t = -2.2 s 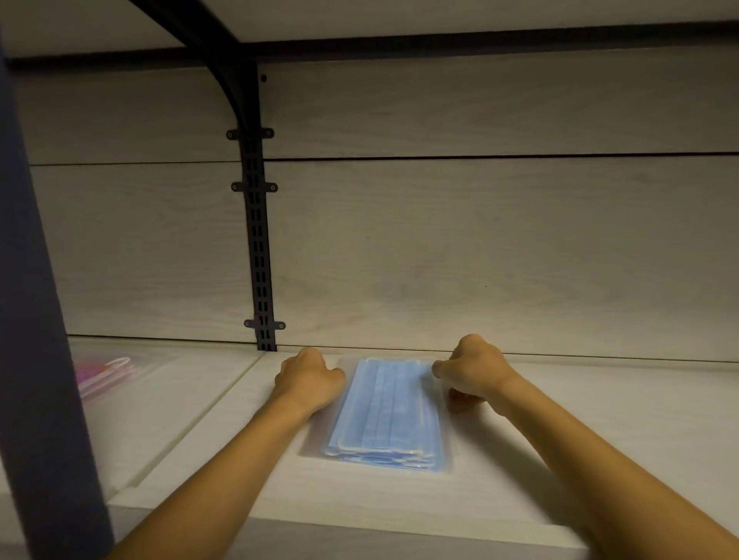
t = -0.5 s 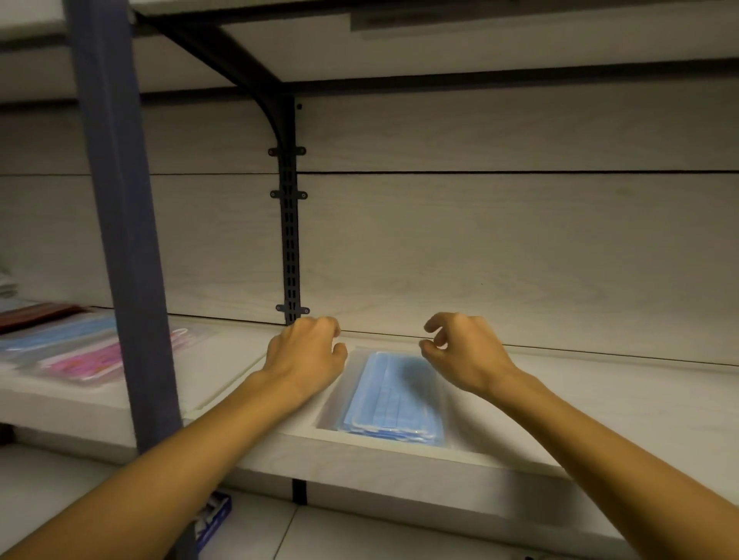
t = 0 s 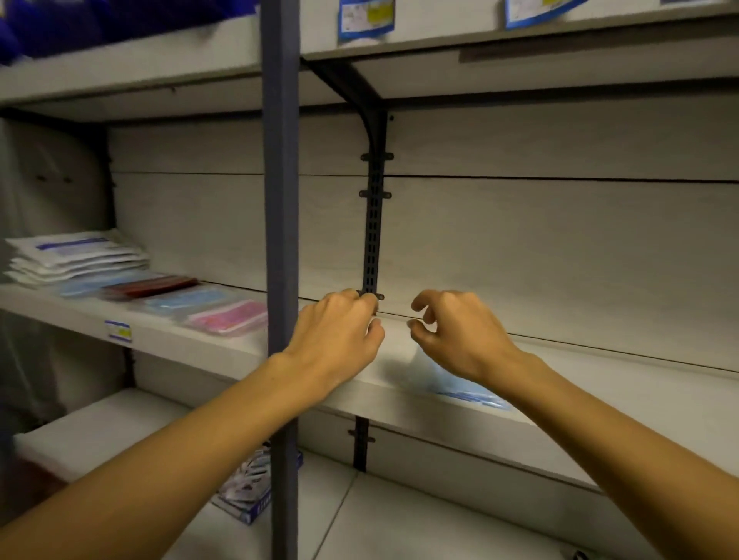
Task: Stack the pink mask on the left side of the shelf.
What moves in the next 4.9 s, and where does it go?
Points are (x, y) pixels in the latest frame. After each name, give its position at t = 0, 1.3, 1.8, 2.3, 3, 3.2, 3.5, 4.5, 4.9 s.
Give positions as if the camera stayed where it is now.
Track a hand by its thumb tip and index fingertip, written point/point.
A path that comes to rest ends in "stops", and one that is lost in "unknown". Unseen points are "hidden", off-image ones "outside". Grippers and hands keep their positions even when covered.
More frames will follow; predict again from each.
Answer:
stack of bagged pink masks: (229, 318) (229, 318) (229, 314) (220, 299) (232, 267) (232, 276) (226, 265) (209, 266) (208, 268)
left hand: (382, 309)/(375, 298) (147, 299)/(154, 297) (201, 307)/(200, 312) (194, 299)/(200, 308) (214, 277)/(218, 268) (220, 274)/(240, 282) (229, 284)/(229, 266) (222, 275)/(216, 251) (224, 280)/(230, 264)
right hand: (407, 314)/(409, 296) (204, 300)/(218, 289) (229, 316)/(253, 311) (221, 301)/(232, 307) (238, 282)/(269, 258) (242, 292)/(257, 278) (241, 288)/(255, 263) (242, 270)/(250, 254) (240, 263)/(259, 251)

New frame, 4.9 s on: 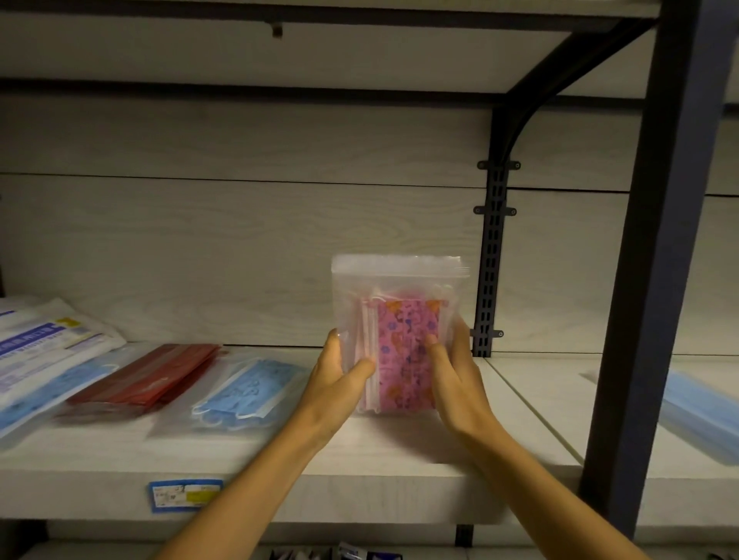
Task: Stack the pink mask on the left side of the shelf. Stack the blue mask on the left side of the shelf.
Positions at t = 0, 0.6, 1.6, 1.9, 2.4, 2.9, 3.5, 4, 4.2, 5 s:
stack of bagged pink masks: (400, 343) (400, 342) (444, 400) (448, 415) (457, 414) (448, 415) stops
stack of bagged blue masks with dark print: (245, 393) (245, 393) (245, 393) (245, 393) (245, 393) (245, 393) (245, 393) (245, 393) (244, 392) (303, 328)
left hand: (379, 353)/(366, 324) (362, 348)/(357, 327) (401, 403)/(402, 400) (398, 407)/(388, 406) (406, 414)/(402, 402) (353, 361)/(347, 344) (192, 368)/(193, 357) (201, 399)/(197, 395) (201, 401)/(206, 397) (274, 346)/(257, 327)
right hand: (430, 325)/(436, 301) (438, 327)/(436, 304) (473, 380)/(480, 385) (472, 395)/(483, 402) (450, 397)/(474, 402) (420, 358)/(424, 343) (288, 371)/(305, 355) (254, 391)/(278, 391) (242, 390)/(258, 406) (306, 366)/(307, 342)

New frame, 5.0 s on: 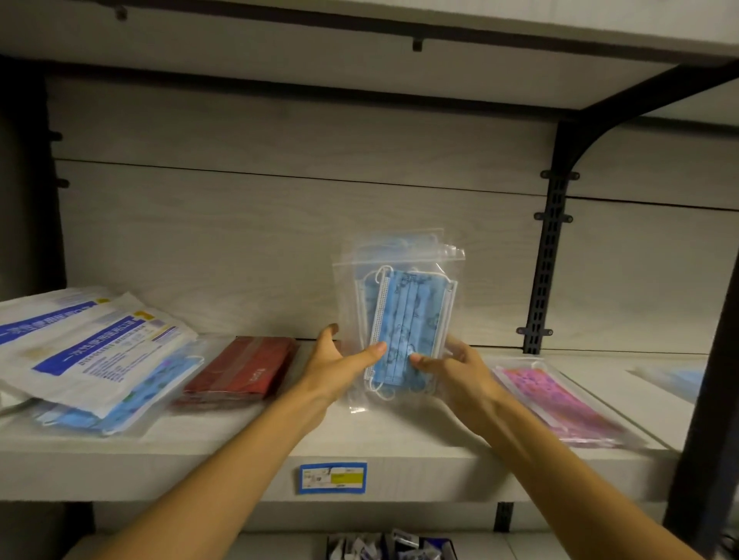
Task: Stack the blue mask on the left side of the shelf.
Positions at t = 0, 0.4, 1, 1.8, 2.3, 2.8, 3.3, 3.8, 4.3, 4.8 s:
stack of bagged blue masks with dark print: (401, 323) (398, 313) (393, 325) (394, 327) (390, 321) (389, 333) stops
left hand: (394, 340)/(347, 322) (373, 339)/(363, 328) (357, 342)/(360, 334) (362, 337)/(343, 295) (362, 351)/(352, 296) (350, 344)/(346, 304) (355, 347)/(356, 305) (364, 369)/(364, 331) (374, 370)/(363, 339) (372, 360)/(359, 337)
right hand: (412, 360)/(405, 337) (409, 342)/(417, 329) (428, 340)/(438, 314) (432, 322)/(449, 295) (429, 343)/(435, 326) (433, 360)/(434, 321) (427, 338)/(429, 314) (430, 332)/(422, 318) (421, 344)/(422, 319) (422, 346)/(431, 322)

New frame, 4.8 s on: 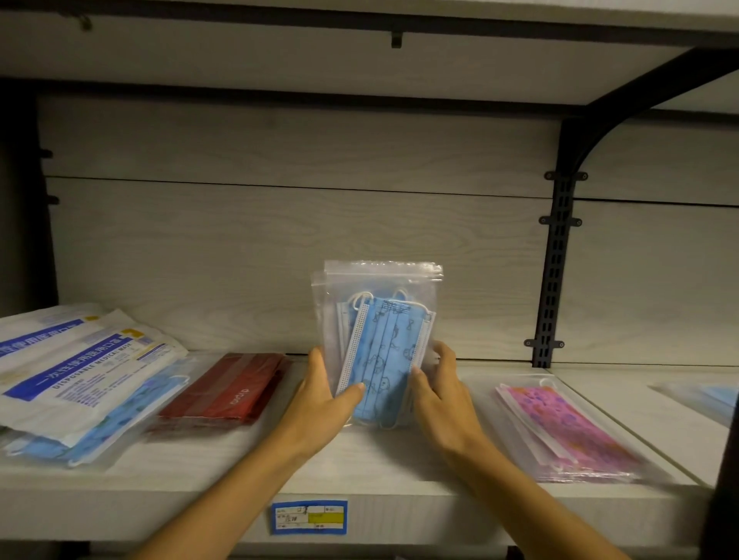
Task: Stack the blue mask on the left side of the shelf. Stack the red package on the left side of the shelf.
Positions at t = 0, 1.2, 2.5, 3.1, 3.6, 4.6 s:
stack of bagged blue masks with dark print: (380, 350) (417, 417) (416, 424) stops
stack of red mask packages: (224, 391) (224, 391) (224, 391) (224, 391) (218, 383) (283, 333)
left hand: (359, 381)/(347, 356) (388, 439)/(378, 422) (169, 384)/(167, 378) (188, 394)/(176, 382) (180, 394)/(178, 402) (263, 363)/(254, 333)
right hand: (415, 365)/(426, 338) (454, 404)/(464, 398) (286, 382)/(300, 365) (248, 389)/(267, 391) (216, 392)/(224, 392) (274, 364)/(293, 332)

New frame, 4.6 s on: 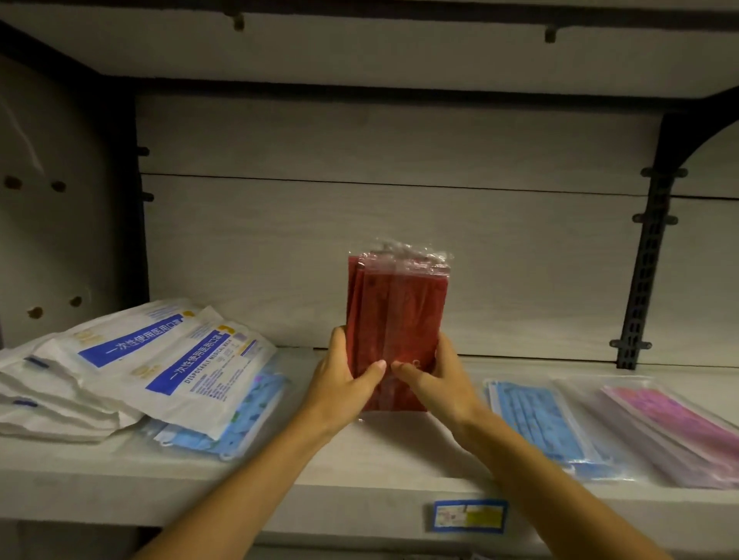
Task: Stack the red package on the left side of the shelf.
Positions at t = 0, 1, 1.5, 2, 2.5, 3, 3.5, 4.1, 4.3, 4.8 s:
stack of red mask packages: (395, 331) (399, 338) (395, 339) (396, 338) (392, 338) (390, 338) (406, 330) (407, 398) (409, 407) (415, 413)
left hand: (380, 361)/(368, 331) (382, 363)/(370, 312) (380, 366)/(379, 334) (373, 356)/(368, 314) (367, 350)/(369, 320) (367, 364)/(372, 343) (383, 349)/(388, 336) (386, 405)/(386, 405) (388, 410)/(382, 405) (394, 408)/(389, 407)
right hand: (393, 363)/(407, 331) (413, 343)/(423, 309) (424, 338)/(433, 296) (425, 339)/(432, 296) (417, 344)/(422, 300) (416, 348)/(404, 321) (429, 331)/(418, 321) (425, 392)/(432, 400) (427, 397)/(432, 406) (432, 404)/(445, 405)

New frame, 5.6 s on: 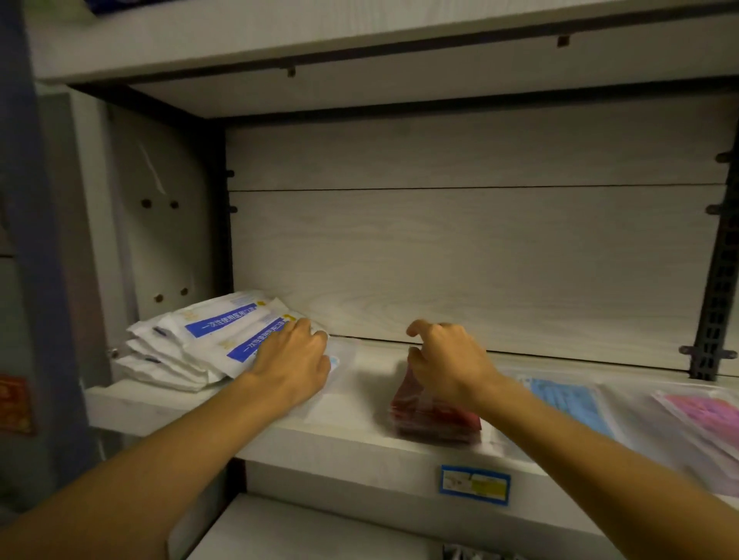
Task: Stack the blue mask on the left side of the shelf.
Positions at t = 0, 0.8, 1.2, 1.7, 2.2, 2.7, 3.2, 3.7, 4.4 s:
stack of bagged blue masks with colorful cartoons: (330, 367) (330, 367) (317, 394) (319, 383) (330, 376) (389, 339) (373, 324) (351, 328) (364, 331)
left hand: (331, 347)/(323, 336) (267, 330)/(269, 317) (248, 328)/(251, 310) (246, 327)/(251, 311) (245, 328)/(251, 315) (271, 339)/(292, 335) (307, 282)/(328, 306) (311, 308)/(305, 292) (328, 320)/(312, 293)
right hand: (415, 347)/(410, 329) (326, 365)/(346, 357) (293, 365)/(327, 362) (294, 352)/(310, 352) (308, 354)/(306, 360) (365, 310)/(371, 293) (360, 296)/(377, 293) (342, 303)/(380, 292) (360, 309)/(395, 280)

